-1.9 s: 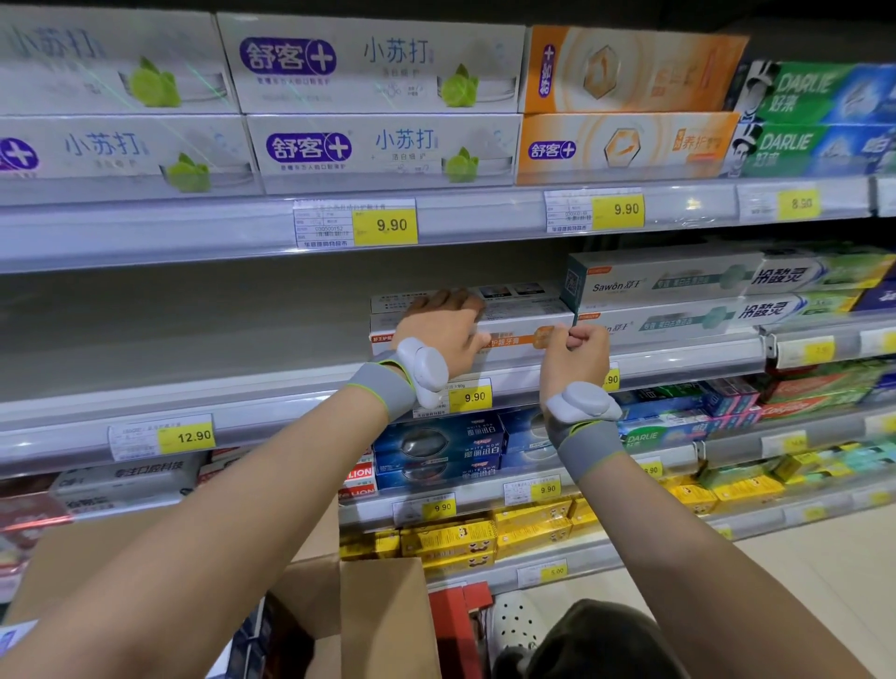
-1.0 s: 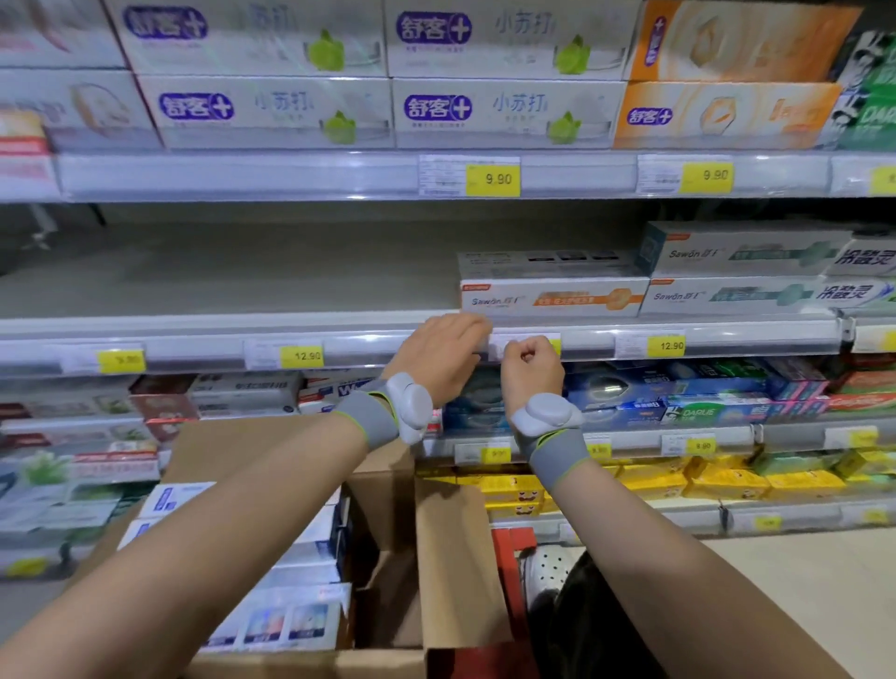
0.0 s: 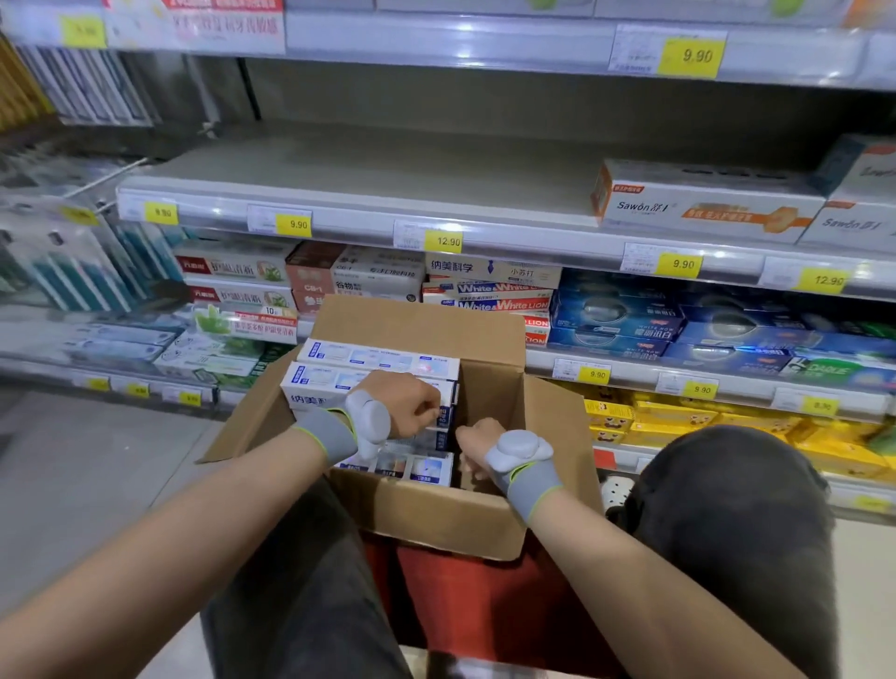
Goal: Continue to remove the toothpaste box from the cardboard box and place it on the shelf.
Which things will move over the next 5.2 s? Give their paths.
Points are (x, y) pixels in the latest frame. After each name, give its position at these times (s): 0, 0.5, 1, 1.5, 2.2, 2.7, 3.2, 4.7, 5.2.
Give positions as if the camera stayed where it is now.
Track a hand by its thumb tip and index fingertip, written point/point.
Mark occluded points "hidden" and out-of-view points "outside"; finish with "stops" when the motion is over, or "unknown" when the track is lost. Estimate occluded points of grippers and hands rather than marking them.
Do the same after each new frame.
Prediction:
white and orange Sawon toothpaste box: (396, 465) (378, 470) (367, 466) (392, 432) (505, 317) (651, 219) (710, 156) (718, 142) (724, 137)
left hand: (436, 403)/(430, 406) (412, 465)/(407, 448) (412, 478)/(402, 449) (406, 448)/(386, 420) (527, 328)/(499, 294) (639, 240)/(641, 168) (634, 175)/(612, 107) (632, 149)/(609, 132) (637, 151)/(615, 133)
right hand: (462, 435)/(463, 453) (435, 451)/(451, 462) (422, 447)/(424, 450) (421, 396)/(428, 410) (553, 270)/(547, 295) (719, 162)/(692, 198) (824, 107)/(802, 135) (803, 163)/(797, 168) (799, 172)/(793, 171)

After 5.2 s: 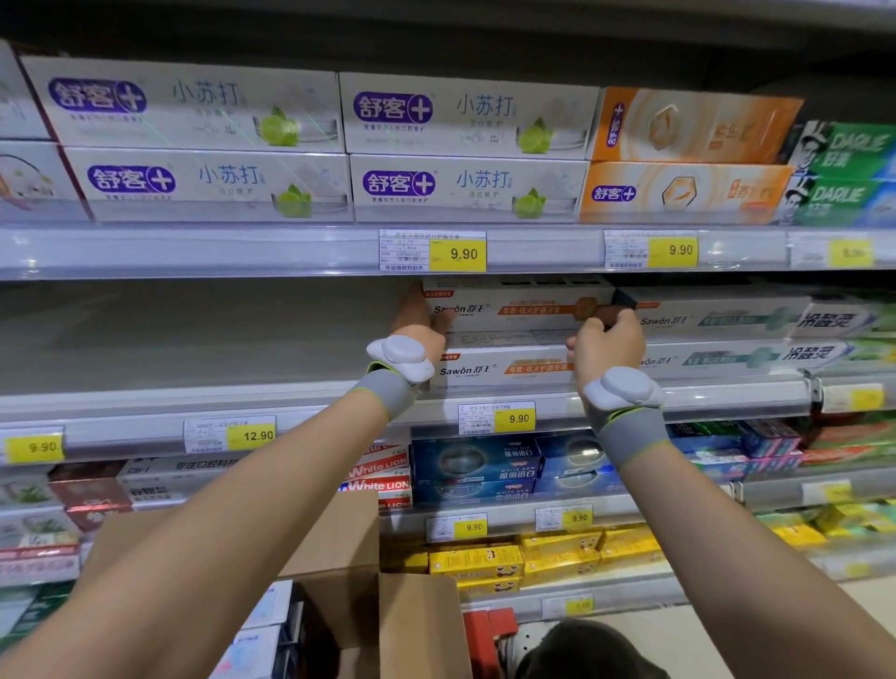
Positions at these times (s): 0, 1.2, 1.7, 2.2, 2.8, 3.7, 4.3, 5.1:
left hand: (451, 310)/(430, 291) (290, 555)/(300, 533) outside outside outside outside outside (232, 662)/(240, 651)
right hand: (592, 327)/(587, 325) (352, 535)/(335, 554) (315, 668)/outside outside outside outside outside (263, 652)/(283, 645)

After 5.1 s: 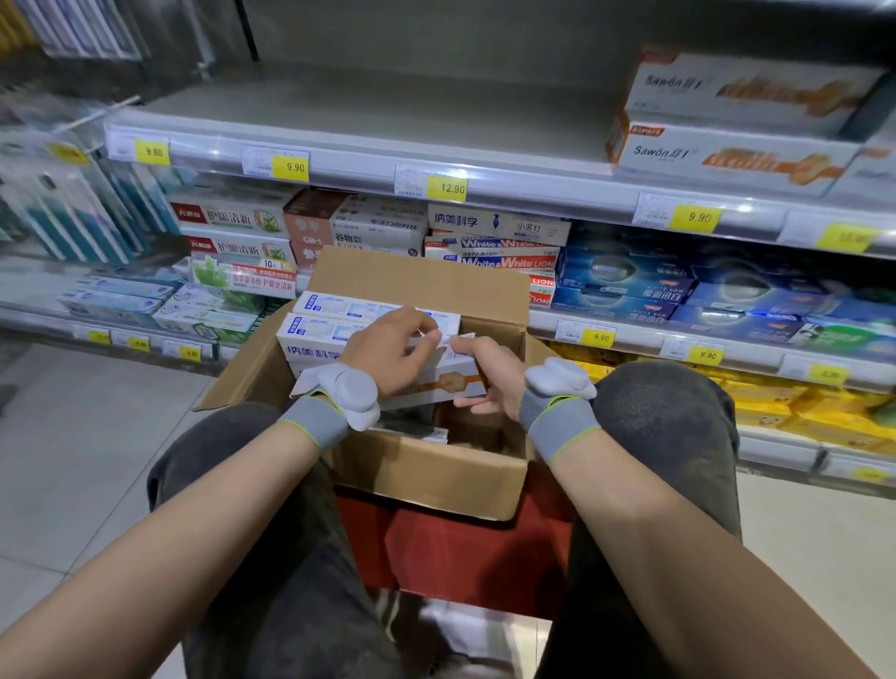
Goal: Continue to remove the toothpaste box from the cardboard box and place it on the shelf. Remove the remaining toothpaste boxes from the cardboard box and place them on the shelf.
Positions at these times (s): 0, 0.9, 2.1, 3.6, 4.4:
white and orange Sawon toothpaste box: (403, 378) (615, 177) (737, 87) (703, 99) (703, 99)
left hand: (435, 330)/(435, 333) (670, 158)/(667, 122) (659, 90)/(629, 94) (607, 154)/(610, 125) (447, 324)/(453, 326)
right hand: (450, 339)/(453, 352) (680, 128)/(652, 167) (869, 82)/(871, 117) (687, 186)/(673, 184) (488, 354)/(475, 363)

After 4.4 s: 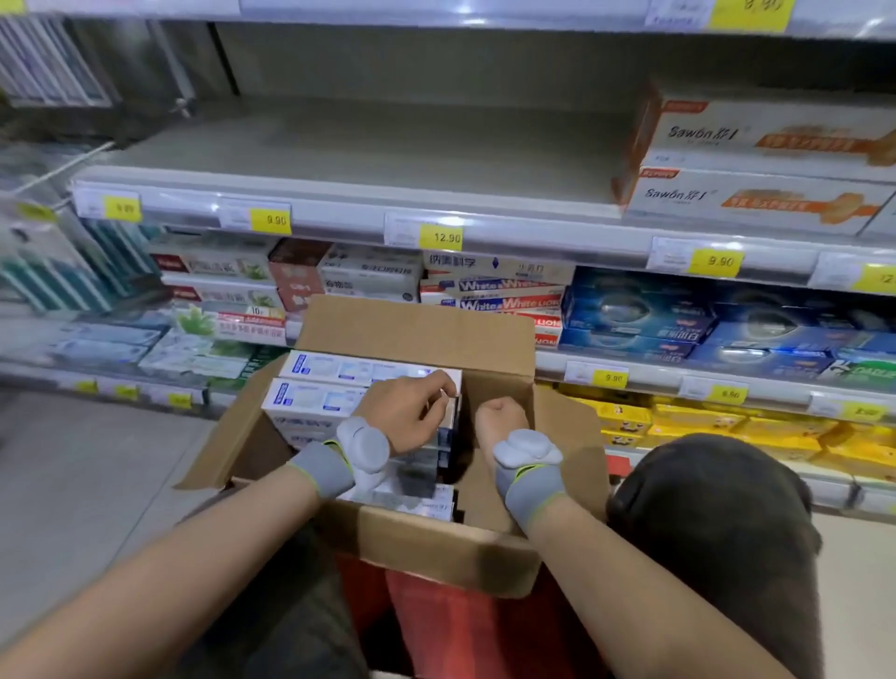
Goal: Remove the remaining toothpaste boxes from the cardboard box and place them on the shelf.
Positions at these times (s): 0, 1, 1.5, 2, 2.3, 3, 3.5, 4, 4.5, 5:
white and orange Sawon toothpaste box: (395, 500) (383, 504) (374, 502) (379, 497) (381, 492) (402, 472) (457, 408) (535, 265) (543, 188) (502, 153)
left hand: (446, 390)/(453, 387) (423, 490)/(421, 474) (430, 498)/(421, 478) (434, 515)/(428, 491) (414, 509)/(418, 480) (443, 479)/(440, 454) (523, 370)/(509, 350) (590, 263)/(578, 230) (499, 187)/(434, 141) (444, 157)/(406, 135)
right hand: (492, 411)/(479, 420) (419, 498)/(440, 512) (430, 495)/(443, 511) (436, 482)/(442, 508) (440, 473)/(444, 504) (440, 443)/(455, 459) (507, 328)/(512, 338) (612, 206)/(598, 237) (660, 142)/(638, 178) (634, 113)/(628, 161)

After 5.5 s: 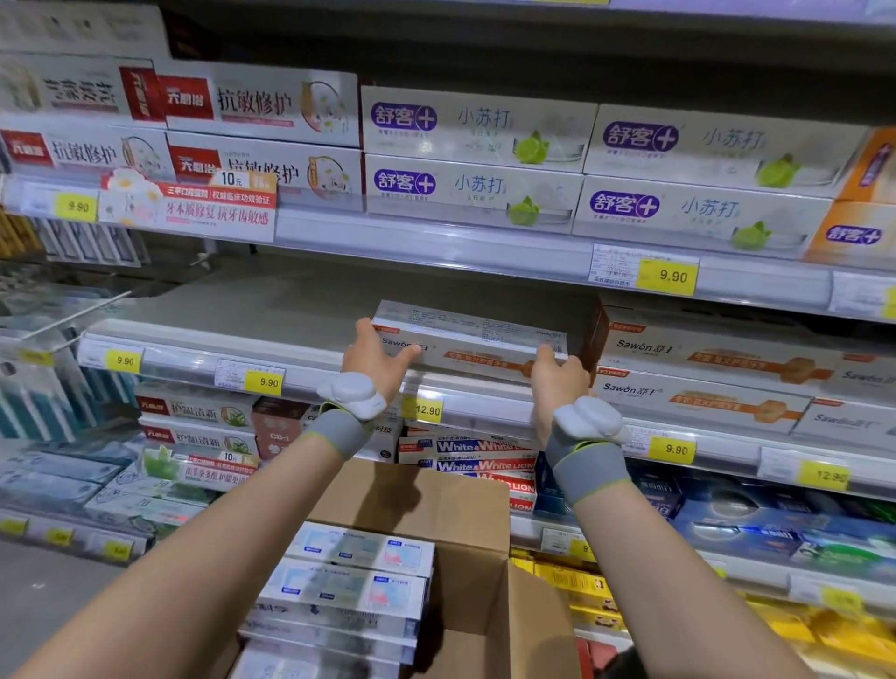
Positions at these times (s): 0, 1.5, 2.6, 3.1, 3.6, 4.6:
white and orange Sawon toothpaste box: (469, 344) (497, 344) stops
white and orange Sawon toothpaste box: (308, 665) (308, 665) (308, 665) outside outside outside
left hand: (417, 342)/(382, 335) (427, 347)/(411, 331) (397, 629)/(403, 618) outside/(374, 674) outside/(385, 670) outside/(372, 677)
right hand: (550, 347)/(561, 364) (552, 375)/(546, 370) (457, 599)/(449, 605) (404, 673)/(415, 669) outside outside

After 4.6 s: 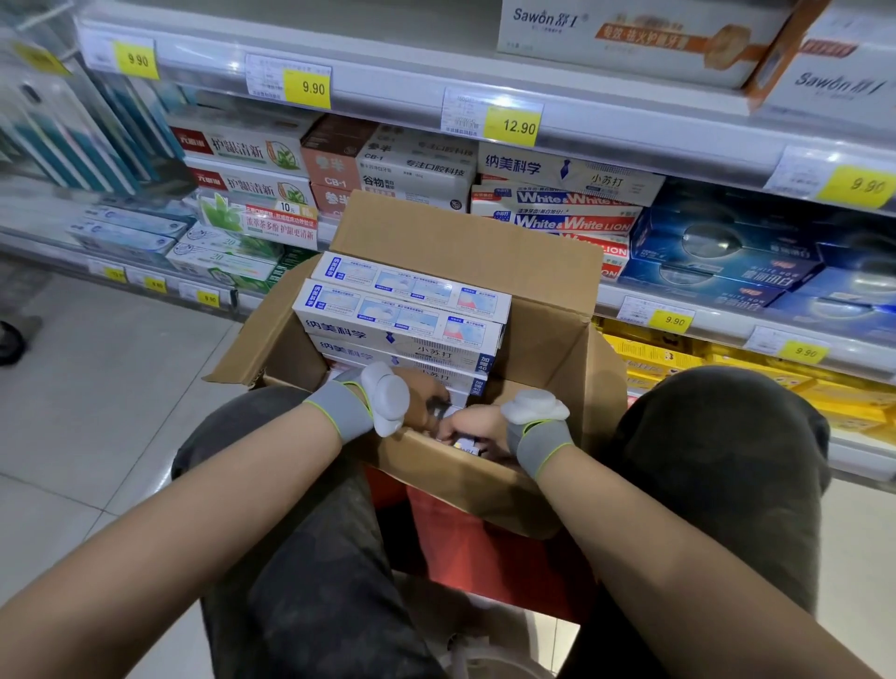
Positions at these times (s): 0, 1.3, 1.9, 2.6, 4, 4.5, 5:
white and orange Sawon toothpaste box: (417, 427) (419, 416) (414, 415) (408, 412) (480, 390) (648, 123) outside
left hand: (439, 422)/(445, 400) (436, 419)/(440, 384) (438, 420)/(440, 388) (437, 397)/(425, 397) (516, 302)/(488, 271) (570, 150)/(523, 127) (527, 55)/outside
right hand: (448, 432)/(452, 434) (463, 416)/(467, 411) (458, 423)/(466, 420) (436, 412)/(460, 414) (541, 221)/(548, 269) (726, 79)/(688, 144) (818, 16)/(756, 72)

